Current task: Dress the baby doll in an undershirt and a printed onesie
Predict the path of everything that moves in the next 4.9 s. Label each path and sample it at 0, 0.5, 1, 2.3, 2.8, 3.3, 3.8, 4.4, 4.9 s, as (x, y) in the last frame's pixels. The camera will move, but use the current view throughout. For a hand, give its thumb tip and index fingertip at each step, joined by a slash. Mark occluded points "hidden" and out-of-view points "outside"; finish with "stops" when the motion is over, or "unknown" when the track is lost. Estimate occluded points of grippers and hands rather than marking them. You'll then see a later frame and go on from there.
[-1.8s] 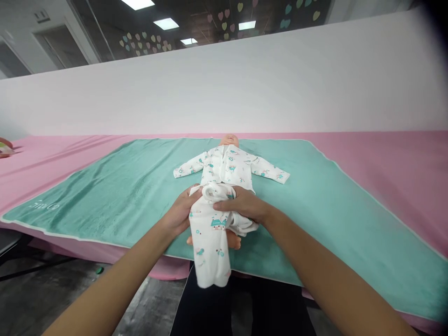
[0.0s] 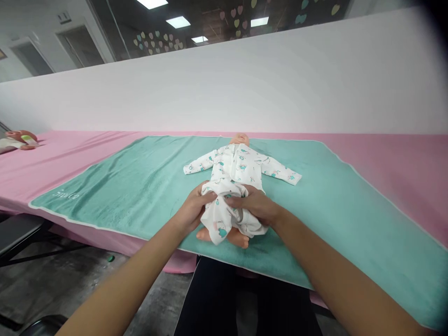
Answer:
white printed baby pants: (227, 211) (230, 209) (232, 207) (214, 226) (209, 227) (214, 215) (209, 213) (210, 216) (225, 221)
left hand: (222, 193)/(223, 189) (226, 188)/(224, 192) (223, 187)/(227, 182) (202, 228)/(199, 225) (202, 230)/(207, 225) (203, 217)/(200, 208) (208, 216)/(209, 198) (206, 222)/(204, 202) (187, 201)/(196, 201)
right hand: (228, 203)/(223, 198) (228, 210)/(226, 208) (229, 218)/(224, 205) (216, 217)/(220, 207) (210, 219)/(221, 213) (221, 220)/(221, 214) (215, 221)/(216, 213) (217, 222)/(219, 216) (237, 177)/(237, 182)

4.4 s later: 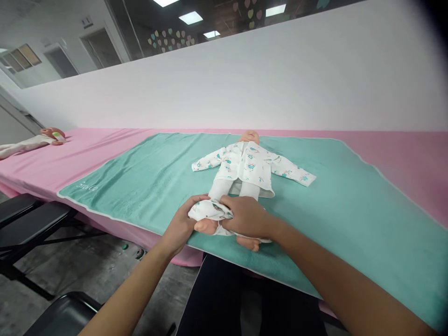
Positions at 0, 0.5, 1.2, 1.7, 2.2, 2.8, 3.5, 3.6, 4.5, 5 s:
white printed baby pants: (216, 214) (231, 220) (231, 220) (231, 220) (231, 220) (227, 219) (227, 217) (233, 212) (241, 213) (241, 208)
left hand: (211, 220)/(210, 200) (193, 198)/(202, 198) outside unknown
right hand: (222, 220)/(225, 214) (244, 176)/(244, 181) (240, 184)/(241, 185) (242, 185)/(242, 185) (247, 182)/(248, 172) (237, 216)/(245, 213) (241, 198)/(240, 200) (245, 184)/(245, 184) (243, 175)/(245, 165) (251, 170)/(249, 160)

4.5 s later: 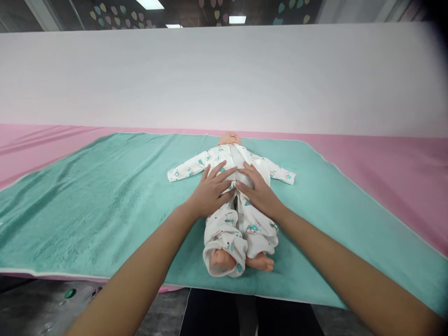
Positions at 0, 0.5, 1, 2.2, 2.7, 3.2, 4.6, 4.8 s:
white printed baby pants: (239, 229) (237, 222) (238, 221) (241, 212) (244, 212) (243, 217) (244, 205) (244, 208)
baby doll: (234, 187) (234, 187) (234, 187) (234, 187) (237, 179) stops
left hand: (233, 191)/(237, 189) (221, 182)/(209, 185) (225, 181)/(221, 168) unknown
right hand: (238, 184)/(237, 172) (245, 178)/(240, 166) (270, 172)/(271, 164) (257, 188)/(258, 182) (263, 182)/(258, 173) (258, 175)/(259, 180) (250, 157)/(250, 158) (251, 160)/(252, 165)

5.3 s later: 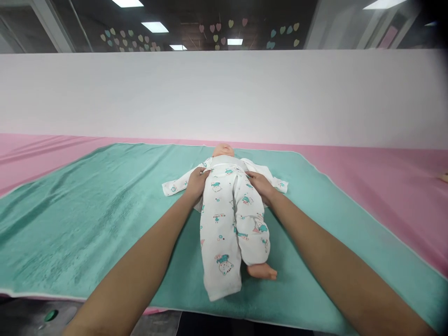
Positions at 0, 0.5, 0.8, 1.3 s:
left hand: (211, 170)/(210, 173) (206, 179)/(212, 182) (210, 185)/(212, 183) (208, 188)/(199, 184)
right hand: (243, 181)/(238, 175) (244, 188)/(239, 183) (242, 190)/(238, 183) (237, 188)/(234, 179)

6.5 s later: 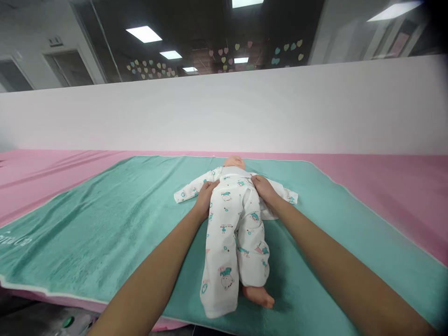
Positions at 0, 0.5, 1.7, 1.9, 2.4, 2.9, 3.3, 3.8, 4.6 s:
right hand: (252, 177)/(249, 183) (230, 173)/(234, 178) (246, 174)/(250, 179) (248, 177)/(251, 181) (254, 194)/(255, 193) (256, 197)/(256, 196) (256, 190)/(255, 190) (268, 279)/(264, 268) (269, 282)/(264, 275)

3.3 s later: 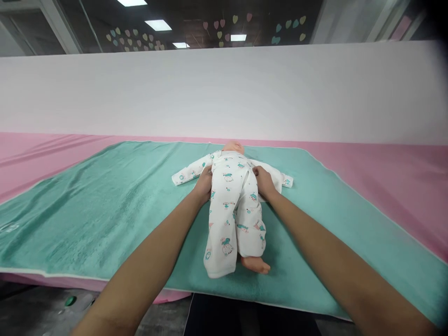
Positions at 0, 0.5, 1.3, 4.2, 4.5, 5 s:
white printed baby pants: (234, 209) (234, 212) (236, 206) (242, 223) stops
baby doll: (233, 177) (234, 186) (234, 186) (236, 184) stops
left hand: (224, 174)/(223, 168) (213, 189)/(216, 182) (247, 248)/(249, 245) (218, 211)/(217, 216) (208, 191)/(205, 180) (192, 178)/(195, 183)
right hand: (253, 174)/(252, 175) (265, 253)/(261, 244) (266, 255)/(262, 249) (260, 207)/(257, 211) (278, 180)/(278, 186) (285, 172)/(283, 174)

